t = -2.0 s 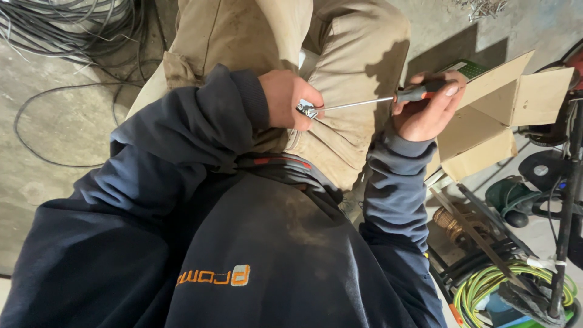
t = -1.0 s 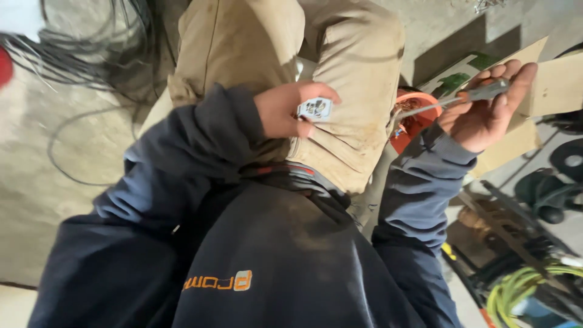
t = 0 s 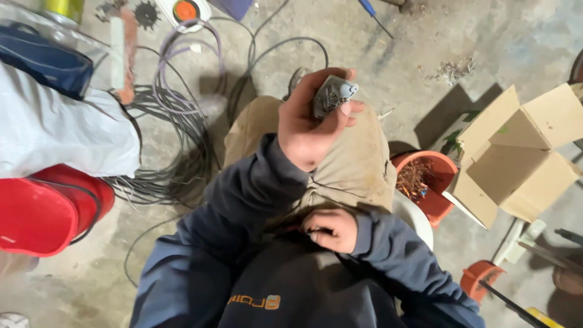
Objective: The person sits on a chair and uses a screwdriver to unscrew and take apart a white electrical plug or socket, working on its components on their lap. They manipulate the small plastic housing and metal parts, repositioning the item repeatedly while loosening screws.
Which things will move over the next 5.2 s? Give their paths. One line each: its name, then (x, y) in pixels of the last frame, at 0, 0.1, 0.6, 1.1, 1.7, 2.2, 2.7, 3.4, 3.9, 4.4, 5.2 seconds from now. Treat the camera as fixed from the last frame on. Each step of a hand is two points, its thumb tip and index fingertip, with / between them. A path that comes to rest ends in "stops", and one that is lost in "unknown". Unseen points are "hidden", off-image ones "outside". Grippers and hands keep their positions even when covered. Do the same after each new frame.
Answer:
small white-grey plastic electrical socket block: (334, 95) (336, 95) (381, 106) (361, 116) (347, 122) (346, 128) (351, 143) (356, 177) stops
screwdriver with black and orange handle: (310, 231) (312, 231) (344, 217) (374, 204) (392, 165) (426, 145) (485, 135) (509, 184) (492, 175) stops
left hand: (345, 105)/(345, 75) (349, 102)/(344, 71) (403, 119)/(387, 86) (351, 120)/(373, 82) (330, 111)/(353, 96) (326, 118)/(352, 105) (335, 131)/(360, 124) (336, 168)/(365, 153) (343, 168)/(367, 166) (347, 169)/(372, 170) (344, 167)/(364, 164)
right hand: (314, 232)/(308, 230) (311, 233)/(304, 230) (337, 217)/(330, 200) (368, 218)/(374, 195) (377, 172)/(376, 162) (421, 146)/(419, 144) (491, 133)/(476, 132) (506, 181)/(496, 181) (489, 170)/(477, 172) (490, 172)/(480, 173) (479, 185)/(465, 172)

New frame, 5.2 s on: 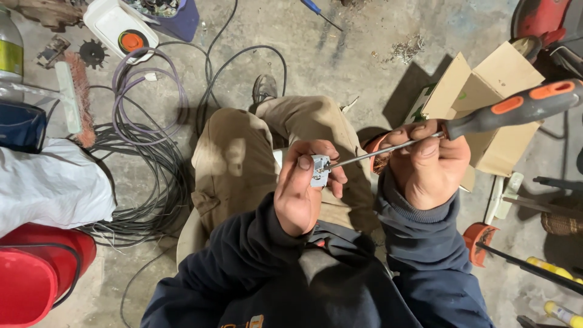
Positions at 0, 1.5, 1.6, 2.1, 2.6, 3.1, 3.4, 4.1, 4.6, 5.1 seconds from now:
small white-grey plastic electrical socket block: (320, 170) (312, 150) (310, 151) (312, 153) (313, 153) (314, 156) (315, 156) (316, 159) (317, 159) (311, 149)
screwdriver with black and orange handle: (443, 133) (433, 138) (432, 144) (440, 179) (426, 188) (428, 188) (445, 179) (443, 174) (442, 171) (441, 143)
left hand: (304, 159)/(324, 152) (306, 156)/(310, 124) (302, 153)/(309, 124) (297, 146)/(314, 130) (300, 147)/(315, 130) (303, 148)/(316, 132) (304, 148)/(317, 133) (297, 152)/(316, 134) (297, 156)/(319, 132) (300, 148)/(309, 121)
right hand: (431, 146)/(417, 138) (427, 146)/(400, 144) (425, 157)/(393, 149) (431, 190)/(401, 171) (410, 191)/(388, 175) (408, 194)/(384, 174) (433, 187)/(405, 169) (434, 179)/(407, 167) (437, 175)/(405, 173) (413, 145)/(397, 156)

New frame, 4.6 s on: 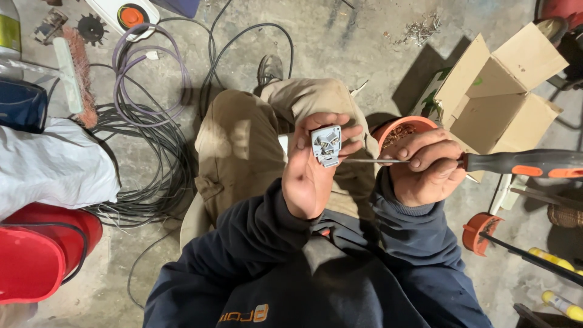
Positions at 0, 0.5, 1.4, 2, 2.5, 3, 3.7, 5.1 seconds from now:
small white-grey plastic electrical socket block: (326, 146) (320, 135) (338, 127) (337, 126) (338, 125) (315, 133) (297, 165) (303, 160)
screwdriver with black and orange handle: (460, 162) (459, 132) (357, 175) (312, 195) (314, 189) (317, 187) (320, 184) (317, 217)
left hand: (305, 142)/(329, 118) (308, 134)/(319, 105) (334, 118)/(343, 125) (332, 113)/(344, 124) (333, 112)/(344, 123) (314, 122)/(321, 126) (285, 146)/(306, 155) (302, 174)/(308, 145)
right hand: (455, 167)/(419, 163) (430, 134)/(410, 145) (327, 215)/(336, 209) (324, 205)/(323, 191) (328, 198)/(326, 189) (324, 207)/(319, 185) (314, 187)/(326, 173) (315, 232)/(322, 209)

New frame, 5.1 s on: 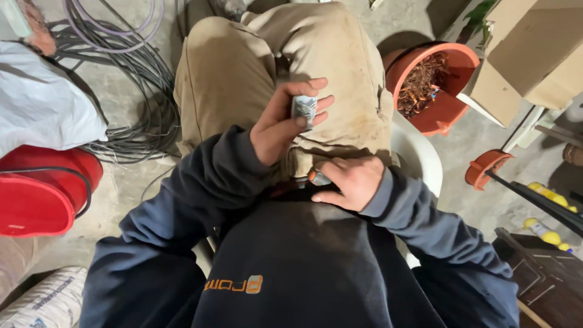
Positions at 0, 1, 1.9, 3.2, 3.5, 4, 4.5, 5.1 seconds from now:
small white-grey plastic electrical socket block: (304, 111) (305, 121) (268, 105) (261, 98) (261, 100) (268, 110) (274, 108) (275, 104)
screwdriver with black and orange handle: (319, 178) (320, 170) (401, 151) (336, 142) (339, 141) (347, 144) (347, 142) (357, 136)
left hand: (302, 128)/(312, 91) (315, 152)/(310, 97) (265, 109)/(290, 96) (237, 92)/(272, 86) (242, 97)/(276, 88) (251, 110)/(283, 100) (257, 108)/(287, 100) (260, 102)/(287, 93)
right hand: (316, 194)/(326, 168) (314, 188)/(319, 166) (441, 166)/(422, 120) (350, 152)/(334, 140) (352, 150)/(336, 137) (353, 154)/(350, 134) (350, 148)/(351, 142) (348, 139)/(361, 132)

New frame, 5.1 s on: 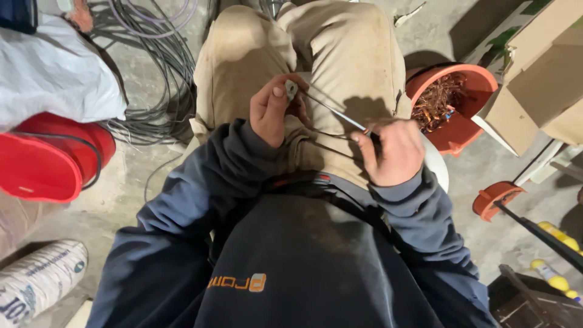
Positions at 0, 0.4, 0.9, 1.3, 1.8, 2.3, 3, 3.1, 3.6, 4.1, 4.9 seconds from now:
small white-grey plastic electrical socket block: (291, 91) (356, 93) (355, 92) (354, 89) (350, 90) (353, 91) (357, 89) (356, 89) (355, 85) stops
screwdriver with black and orange handle: (366, 131) (435, 121) (440, 121) (442, 116) (440, 123) (441, 123) (442, 123) (445, 115) (437, 118) stops
left hand: (276, 86)/(304, 83) (343, 75)/(371, 83) (345, 72)/(371, 80) (343, 71)/(369, 78) (340, 69)/(364, 79) (343, 70)/(368, 79) (347, 67)/(371, 78) (346, 68)/(370, 77) (346, 64)/(370, 75) (343, 65)/(366, 73) (342, 66)/(358, 70)
right hand: (357, 134)/(371, 128) (435, 129)/(440, 122) (436, 128)/(437, 124) (426, 122)/(433, 110) (417, 119)/(424, 120) (412, 117)/(420, 116) (411, 111)/(415, 108) (410, 108)/(415, 108) (402, 101)/(408, 100) (406, 99)/(407, 97) (395, 96)/(399, 99)

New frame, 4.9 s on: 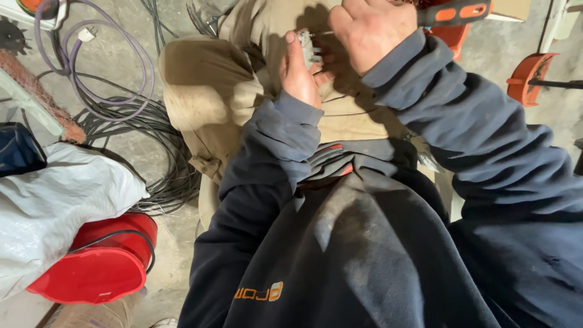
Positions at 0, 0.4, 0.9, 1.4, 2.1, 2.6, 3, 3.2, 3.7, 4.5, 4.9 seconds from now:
small white-grey plastic electrical socket block: (308, 48) (311, 49) (311, 48) (310, 48) (312, 48) (312, 49) (310, 50) (310, 50) (308, 54) (307, 57) (298, 63)
screwdriver with black and orange handle: (399, 21) (401, 29) (394, 22) (395, 26) (399, 25) (400, 27) (395, 32) (393, 34) hidden hidden hidden
left hand: (288, 38)/(308, 34) (292, 36)/(315, 31) (291, 37)/(315, 32) (291, 38)/(312, 31) (294, 37)/(314, 31) (293, 38)/(315, 31) (289, 38)/(312, 35) (290, 40)/(309, 32) (289, 45)/(308, 39) (286, 46)/(307, 42) (279, 49)/(301, 41)
right hand: (348, 30)/(353, 31) (351, 45)/(351, 35) (338, 40)/(344, 28) (339, 35)/(344, 29) (339, 36)/(340, 30) (336, 38)/(335, 27) (337, 36)/(336, 27) (333, 41)/(336, 31) (318, 41)/(325, 37) (317, 45)/(325, 42) (315, 54)/(323, 42)

